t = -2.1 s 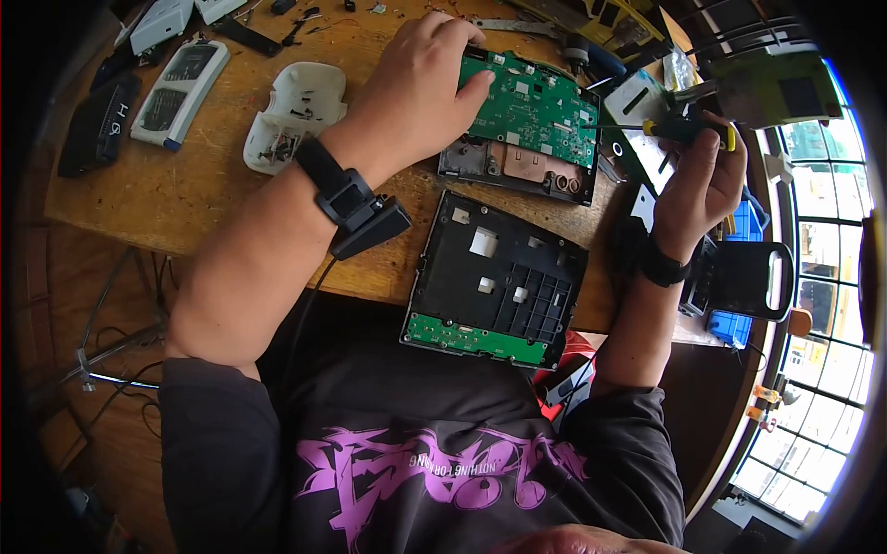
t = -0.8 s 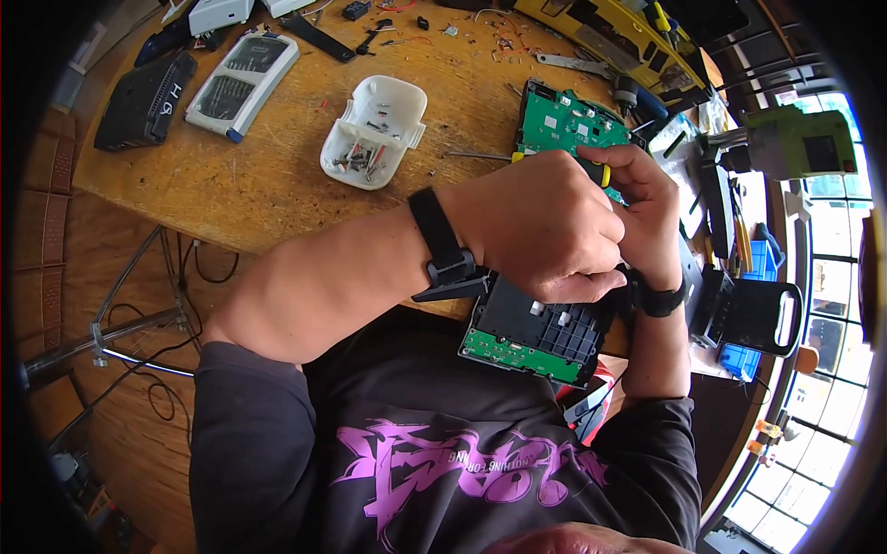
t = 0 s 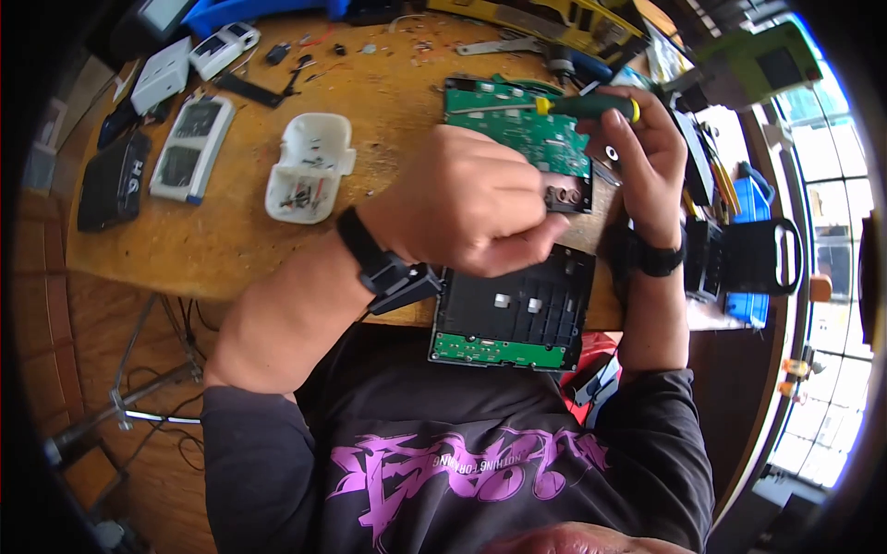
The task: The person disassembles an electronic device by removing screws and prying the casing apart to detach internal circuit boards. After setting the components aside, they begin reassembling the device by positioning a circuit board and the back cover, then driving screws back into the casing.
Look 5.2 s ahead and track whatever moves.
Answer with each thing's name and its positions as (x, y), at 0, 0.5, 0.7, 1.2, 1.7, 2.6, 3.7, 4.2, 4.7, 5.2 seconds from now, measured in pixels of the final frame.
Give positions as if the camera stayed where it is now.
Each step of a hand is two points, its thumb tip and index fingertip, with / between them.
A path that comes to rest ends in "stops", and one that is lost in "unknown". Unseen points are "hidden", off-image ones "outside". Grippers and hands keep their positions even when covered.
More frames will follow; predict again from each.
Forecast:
green and yellow screwdriver: (557, 105) (665, 138) (655, 137) (637, 139) (616, 161) (628, 148) (633, 138) (630, 137) (633, 136) (639, 142)
left hand: (553, 215)/(500, 223) (484, 78)/(468, 108) (462, 67)/(451, 64) (470, 68)/(463, 71) (476, 73)/(465, 75) stops
right hand: (604, 113)/(597, 89) (713, 130)/(693, 117) (698, 129)/(682, 121) (681, 126)/(663, 125) (655, 141)/(639, 135) (670, 134)/(655, 129) (679, 127)/(663, 127) (674, 126)/(660, 126) (677, 126)/(663, 125) (684, 138)/(672, 128)

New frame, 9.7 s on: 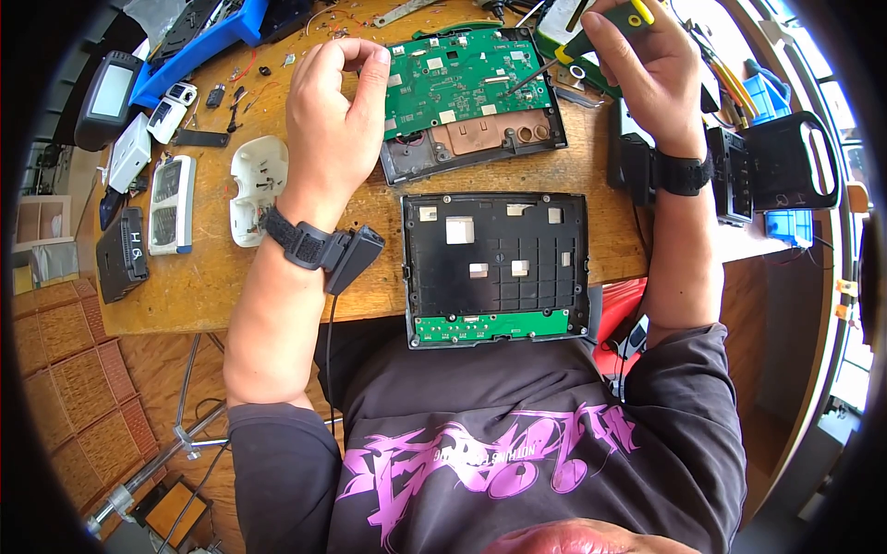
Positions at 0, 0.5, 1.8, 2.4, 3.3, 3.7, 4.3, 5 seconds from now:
green and yellow screwdriver: (574, 48) (570, 55) (572, 59) (569, 59) (562, 52) (557, 51) (560, 64) (566, 75)
right hand: (588, 13)/(597, 17) (571, 26)/(595, 21) (566, 28)/(575, 38) (583, 32)/(568, 53) (564, 34)/(552, 10) (582, 21)/(551, 21) (553, 60)/(560, 39) (537, 83)/(571, 66)

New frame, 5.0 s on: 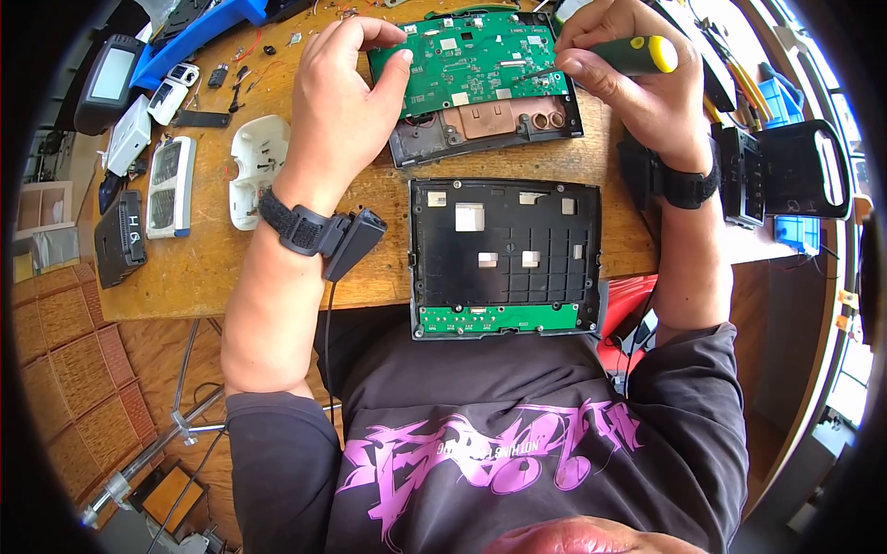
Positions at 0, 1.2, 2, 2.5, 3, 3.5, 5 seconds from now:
green and yellow screwdriver: (589, 61) (609, 62) (610, 54) (600, 55) (582, 39) (602, 11) (395, 166)
left hand: (402, 54)/(394, 40) (404, 56)/(397, 40) (401, 58)/(397, 46) (400, 57)/(397, 46) (402, 57)/(398, 45) (399, 53)/(392, 38) (267, 28)/(254, 38)
right hand: (559, 67)/(595, 53) (575, 35)/(585, 75) (658, 19)/(593, 58) (645, 24)/(586, 60) (611, 17)/(567, 32) (658, 6)/outside (447, 191)/(400, 146)

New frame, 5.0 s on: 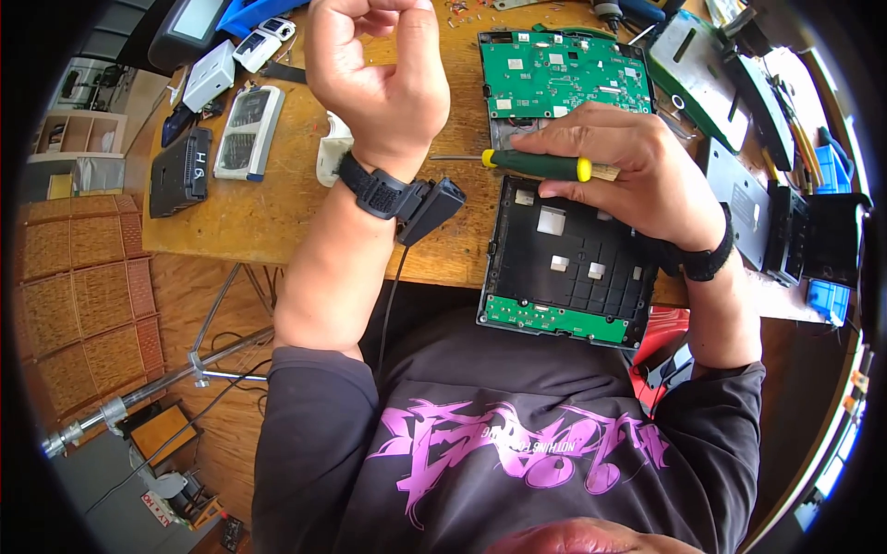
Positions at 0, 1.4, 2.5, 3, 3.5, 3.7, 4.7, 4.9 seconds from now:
green and yellow screwdriver: (507, 159) (512, 115) (653, 68) (668, 66) (666, 66) (670, 67) (711, 64) (713, 65)
right hand: (547, 193)/(517, 142) (552, 137)/(541, 91) (694, 45)/(672, 45) (698, 44)/(680, 39) (698, 43)/(680, 41) (706, 44)/(684, 40) (754, 47)/(728, 41) (759, 51)/(732, 40)

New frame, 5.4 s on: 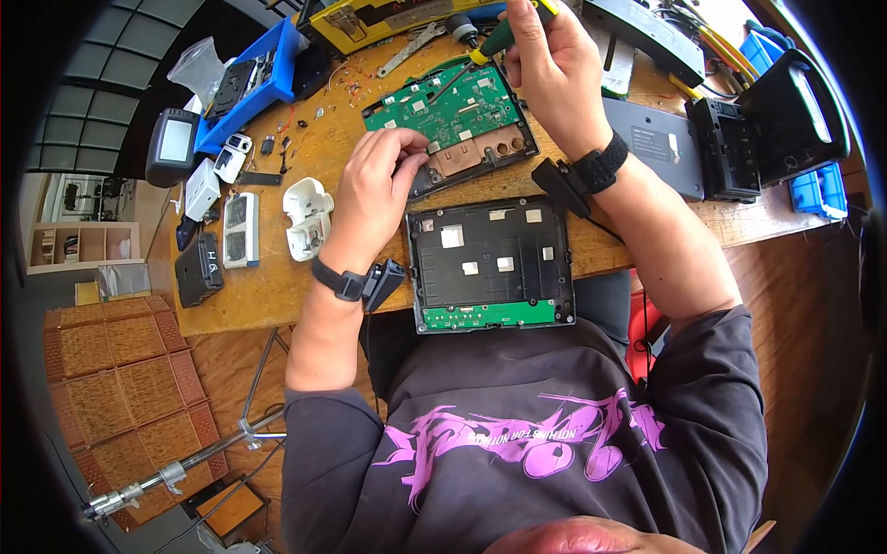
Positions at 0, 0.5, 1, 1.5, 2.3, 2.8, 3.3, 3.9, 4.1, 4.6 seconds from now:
green and yellow screwdriver: (486, 48) (487, 49) (486, 51) (484, 53) (478, 58) (478, 59) (449, 98) (442, 105) stops
left hand: (420, 157)/(414, 146) (422, 159)/(418, 148) (415, 155)/(413, 140) (415, 156)/(416, 140) (416, 154)/(411, 131) stops
right hand: outside/(500, 16) (514, 1)/(499, 16) (511, 3)/(497, 15) (508, 6)/(496, 17) (502, 10)/(493, 30) (502, 12)/(492, 28) (455, 66)/(468, 70) (444, 83)/(460, 76) (439, 88)/(461, 79) (442, 91)/(445, 76)

